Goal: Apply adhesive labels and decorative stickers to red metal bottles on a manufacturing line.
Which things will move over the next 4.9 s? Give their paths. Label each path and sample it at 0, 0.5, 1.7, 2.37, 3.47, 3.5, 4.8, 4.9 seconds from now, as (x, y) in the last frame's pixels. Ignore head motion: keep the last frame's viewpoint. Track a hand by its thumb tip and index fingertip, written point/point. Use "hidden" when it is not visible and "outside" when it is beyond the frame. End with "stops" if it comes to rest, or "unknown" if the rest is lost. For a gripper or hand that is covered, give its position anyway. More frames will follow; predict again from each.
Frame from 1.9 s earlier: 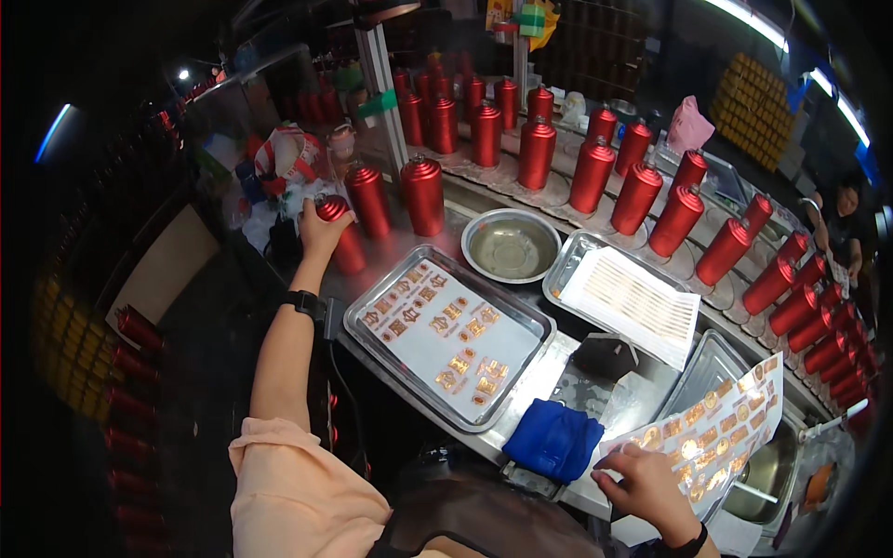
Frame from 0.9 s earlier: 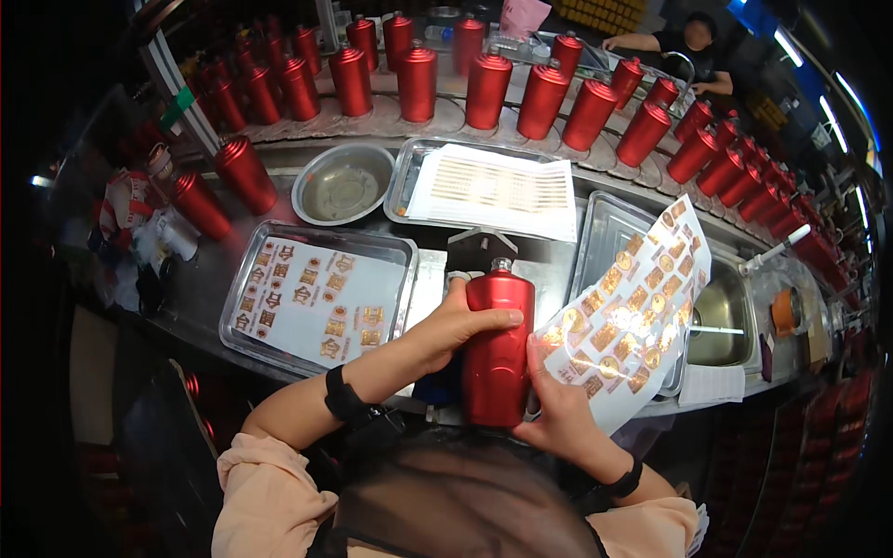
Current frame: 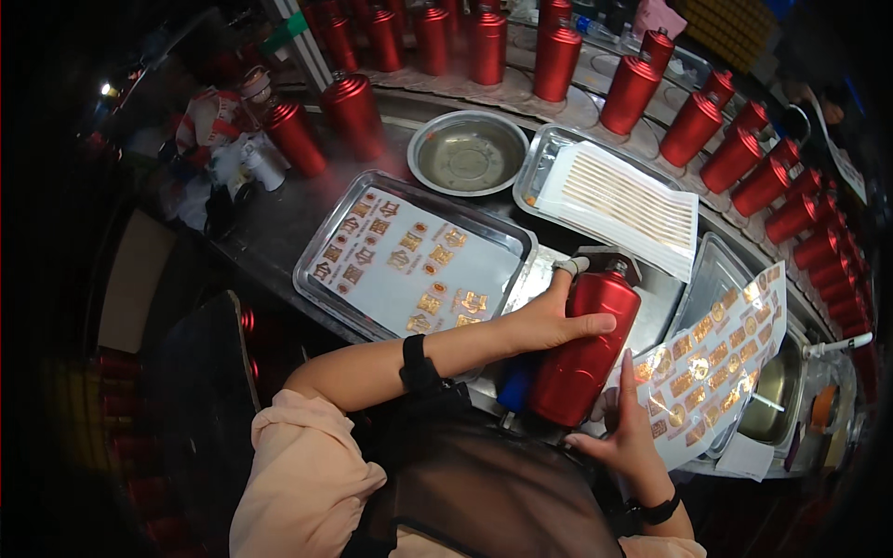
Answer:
red metal bottle: (582, 346) (573, 360) (573, 360) (573, 360) (573, 360) (573, 360) (485, 297) (483, 298)
gold character decal: (357, 218) hidden hidden hidden hidden hidden (485, 271) (483, 271)
left hand: (607, 321)/(585, 267) (371, 198)/(376, 177) (359, 189)/(363, 174) (361, 191)/(366, 180) (348, 170)/(354, 149) (345, 168)/(351, 145) (482, 226)/(496, 204) (483, 225)/(496, 204)
right hand: (568, 437)/(632, 352) (612, 409)/(657, 351) (629, 394)/(666, 346) (528, 286)/(516, 255) (401, 237)/(404, 212) (399, 235)/(403, 211) (483, 292)/(534, 258) (477, 289)/(534, 256)

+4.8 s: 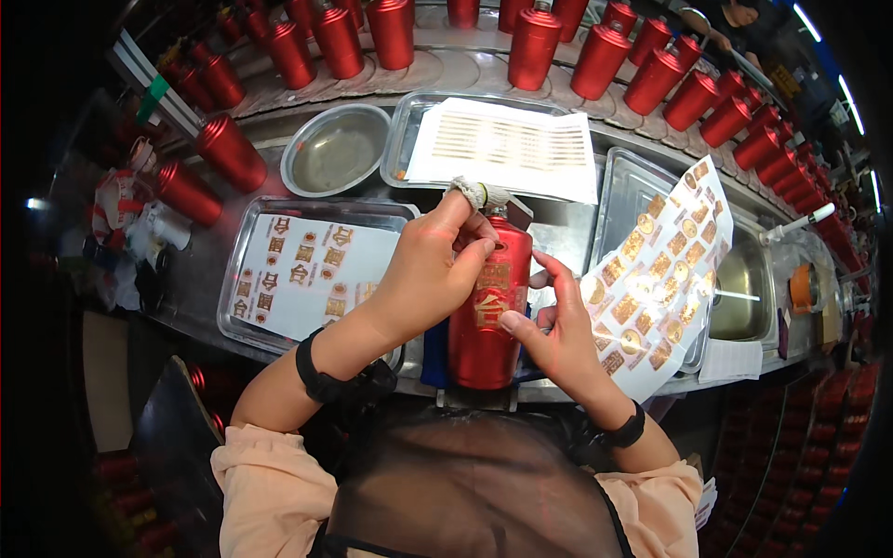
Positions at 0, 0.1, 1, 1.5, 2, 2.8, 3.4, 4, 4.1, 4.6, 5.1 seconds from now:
small dark blue squeegee card: hidden hidden (538, 342) (524, 323) (518, 325) (522, 315) (524, 306) (525, 309) (519, 315) (522, 315) hidden
left hand: (483, 244)/(489, 212) (483, 242)/(489, 211) (459, 265)/(439, 207) (496, 317)/(448, 232) (494, 309)/(447, 231) (479, 269)/(450, 218) (477, 251)/(458, 221) (468, 244)/(452, 218) (472, 249)/(454, 219) (474, 252)/(459, 221) (476, 309)/(449, 252)
right hand: (503, 317)/(539, 257) (496, 315)/(537, 254) (517, 291)/(537, 250) (497, 272)/(527, 231) (492, 273)/(525, 231) (490, 254)/(515, 230) (508, 235)/(512, 223) (502, 244)/(510, 227) (498, 253)/(509, 230) (503, 250)/(509, 229) (501, 294)/(517, 257)

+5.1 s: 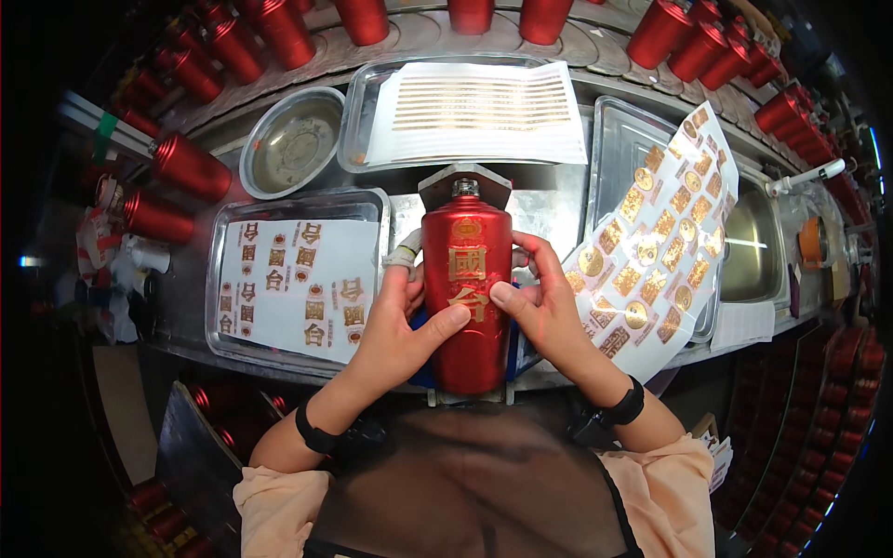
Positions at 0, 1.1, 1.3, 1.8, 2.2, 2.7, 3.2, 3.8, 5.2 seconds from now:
left hand: (466, 310)/(429, 240) (460, 298)/(428, 241) (464, 287)/(433, 233) (456, 276)/(437, 231) (462, 295)/(430, 235) (458, 303)/(431, 247) (472, 274)/(437, 224) (462, 253)/(433, 212) (471, 284)/(433, 225)
right hand: (493, 288)/(508, 237) (483, 298)/(508, 235) (485, 283)/(508, 233) (499, 272)/(509, 231) (500, 290)/(509, 235) (493, 301)/(511, 235) (494, 271)/(508, 235) (486, 258)/(511, 217) (563, 226)/(546, 235)

